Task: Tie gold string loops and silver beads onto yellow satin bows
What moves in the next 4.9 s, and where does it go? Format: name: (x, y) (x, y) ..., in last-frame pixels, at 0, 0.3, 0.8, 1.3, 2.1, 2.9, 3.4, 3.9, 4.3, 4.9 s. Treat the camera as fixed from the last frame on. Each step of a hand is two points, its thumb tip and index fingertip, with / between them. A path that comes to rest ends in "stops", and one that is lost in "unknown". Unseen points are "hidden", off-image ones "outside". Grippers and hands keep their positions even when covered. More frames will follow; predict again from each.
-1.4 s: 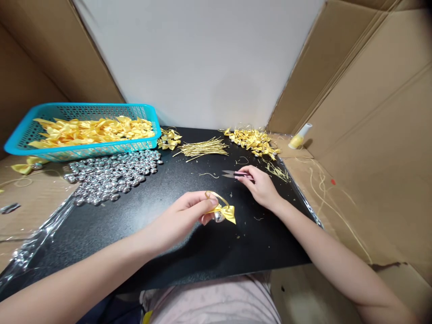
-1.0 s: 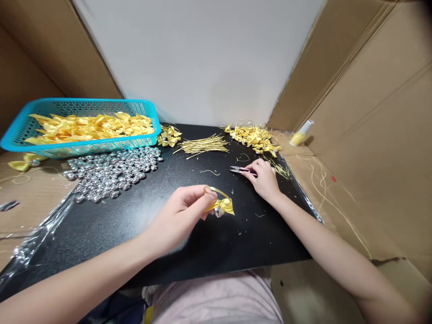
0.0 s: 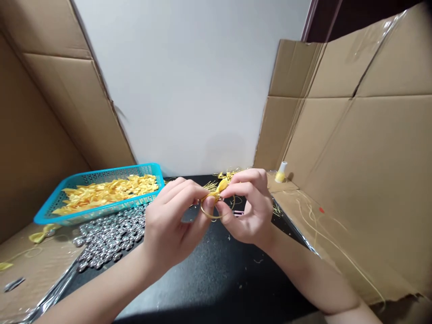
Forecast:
yellow satin bow with loop and bead: (217, 193) (216, 195) (212, 198) (212, 198) (213, 199) (214, 198) (212, 198) (211, 199) (211, 200) (213, 197)
left hand: (210, 199)/(209, 211) (209, 202)/(209, 213) (205, 204)/(205, 216) (205, 204)/(204, 216) (205, 206)/(205, 219) (206, 207)/(205, 216) (205, 204)/(205, 214) (204, 204)/(203, 216) (204, 206)/(205, 218) (200, 198)/(201, 211)
right hand: (220, 201)/(222, 200) (217, 202)/(220, 203) (215, 202)/(218, 206) (216, 205)/(218, 204) (216, 206)/(219, 205) (217, 204)/(219, 204) (217, 201)/(216, 207) (215, 206)/(218, 207) (219, 204)/(221, 197) (227, 195)/(235, 195)

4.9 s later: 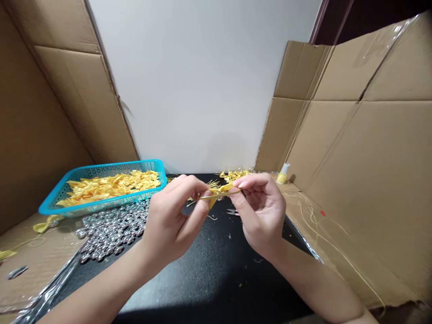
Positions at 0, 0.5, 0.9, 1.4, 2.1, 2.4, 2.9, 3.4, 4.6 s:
left hand: (206, 193)/(206, 206) (202, 198)/(207, 208) (212, 202)/(212, 208) (215, 202)/(215, 209) (216, 199)/(216, 207) (215, 199)/(214, 208) (214, 196)/(215, 202) (215, 199)/(214, 207) (215, 199)/(212, 204)
right hand: (233, 191)/(241, 192) (235, 201)/(241, 206) (231, 205)/(237, 211) (224, 204)/(235, 198) (223, 203)/(232, 197) (223, 201)/(232, 198) (238, 203)/(233, 207) (228, 196)/(227, 200) (226, 198)/(224, 198)

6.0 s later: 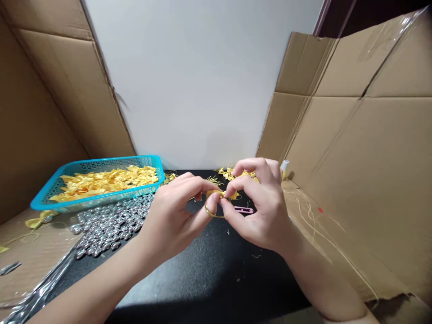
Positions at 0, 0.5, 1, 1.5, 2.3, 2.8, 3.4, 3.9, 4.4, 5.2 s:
yellow satin bow with loop and bead: (221, 194) (222, 195) (222, 194) (222, 194) (219, 193) (219, 187) (211, 186) (191, 209) (196, 207) (224, 195)
left hand: (216, 194)/(219, 199) (217, 199)/(223, 198) (216, 197)/(219, 200) (215, 195)/(216, 200) (216, 195)/(214, 200) (216, 187)/(218, 190) (207, 181)/(204, 189) (190, 205)/(187, 209) (197, 203)/(190, 208) (223, 191)/(215, 200)
right hand: (227, 195)/(229, 198) (228, 194)/(229, 196) (231, 193)/(230, 199) (228, 197)/(230, 195) (226, 193)/(227, 198) (235, 184)/(227, 180) (216, 188)/(212, 189) (210, 212)/(211, 216) (265, 185)/(263, 188) (229, 184)/(233, 197)

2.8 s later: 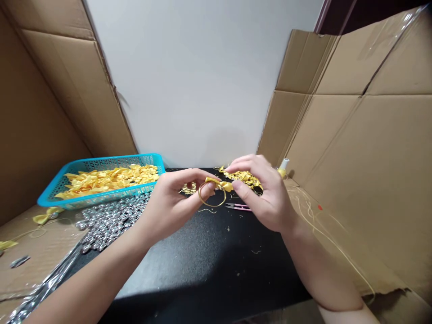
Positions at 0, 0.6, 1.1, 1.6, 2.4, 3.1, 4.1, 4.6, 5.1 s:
yellow satin bow with loop and bead: (219, 184) (211, 183) (192, 207) (197, 204) (224, 192) (227, 193) (223, 200) (171, 184) (210, 194)
left hand: (216, 185)/(218, 187) (208, 179)/(204, 187) (191, 202)/(188, 206) (198, 200)/(191, 205) (223, 188)/(215, 197) (224, 196)/(223, 189) (226, 202)/(217, 202) (174, 177)/(170, 177) (204, 195)/(199, 190)
right hand: (235, 182)/(227, 177) (217, 185)/(212, 187) (211, 210)/(212, 213) (265, 183)/(263, 186) (229, 182)/(233, 194) (235, 182)/(239, 191) (227, 195)/(227, 200) (224, 186)/(225, 188) (225, 192)/(222, 199)

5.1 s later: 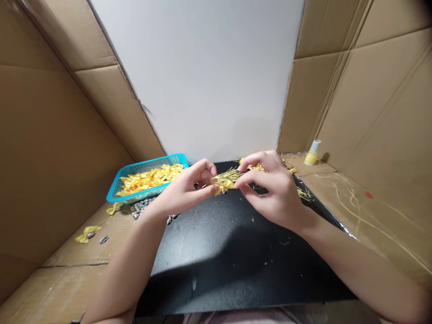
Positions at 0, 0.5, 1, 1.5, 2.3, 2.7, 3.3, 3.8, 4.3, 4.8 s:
yellow satin bow with loop and bead: (225, 185) (227, 191) (205, 173) hidden hidden hidden hidden hidden hidden hidden
yellow satin bow with loop and bead: hidden hidden hidden hidden (229, 162) (244, 170) (247, 187) (243, 187) (243, 178) (247, 175)
left hand: (219, 187)/(215, 182) (223, 191)/(218, 190) (207, 174)/(206, 173) (206, 165)/(205, 162) (224, 142)/(223, 155) (227, 152)/(226, 158) (240, 188)/(232, 194) (237, 183)/(228, 200) (234, 185)/(232, 192) (236, 184)/(242, 187)
right hand: (239, 182)/(236, 189) (235, 186)/(235, 191) (257, 157)/(255, 161) (247, 167)/(247, 170) (232, 167)/(234, 155) (243, 178)/(251, 170) (259, 194)/(256, 201) (252, 189)/(256, 192) (256, 184)/(256, 187) (256, 180)/(257, 185)

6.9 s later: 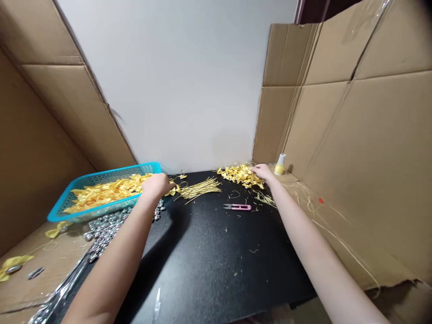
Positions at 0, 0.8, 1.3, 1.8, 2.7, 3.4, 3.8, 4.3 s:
yellow satin bow with loop and bead: hidden hidden (170, 186) (202, 174) (208, 195) (206, 180) (207, 167) (209, 163)
left hand: (176, 185)/(168, 188) (170, 183)/(170, 181) (176, 175)/(173, 180) (204, 155)/(206, 173) (205, 177)/(210, 180) (205, 170)/(202, 177) (202, 168)/(203, 165) (194, 164)/(197, 162)
right hand: (248, 168)/(249, 172) (258, 169)/(261, 171) (243, 155)/(243, 158) (195, 183)/(196, 182) (206, 183)/(203, 197) (213, 181)/(218, 179) (216, 171)/(216, 175) (230, 160)/(229, 170)

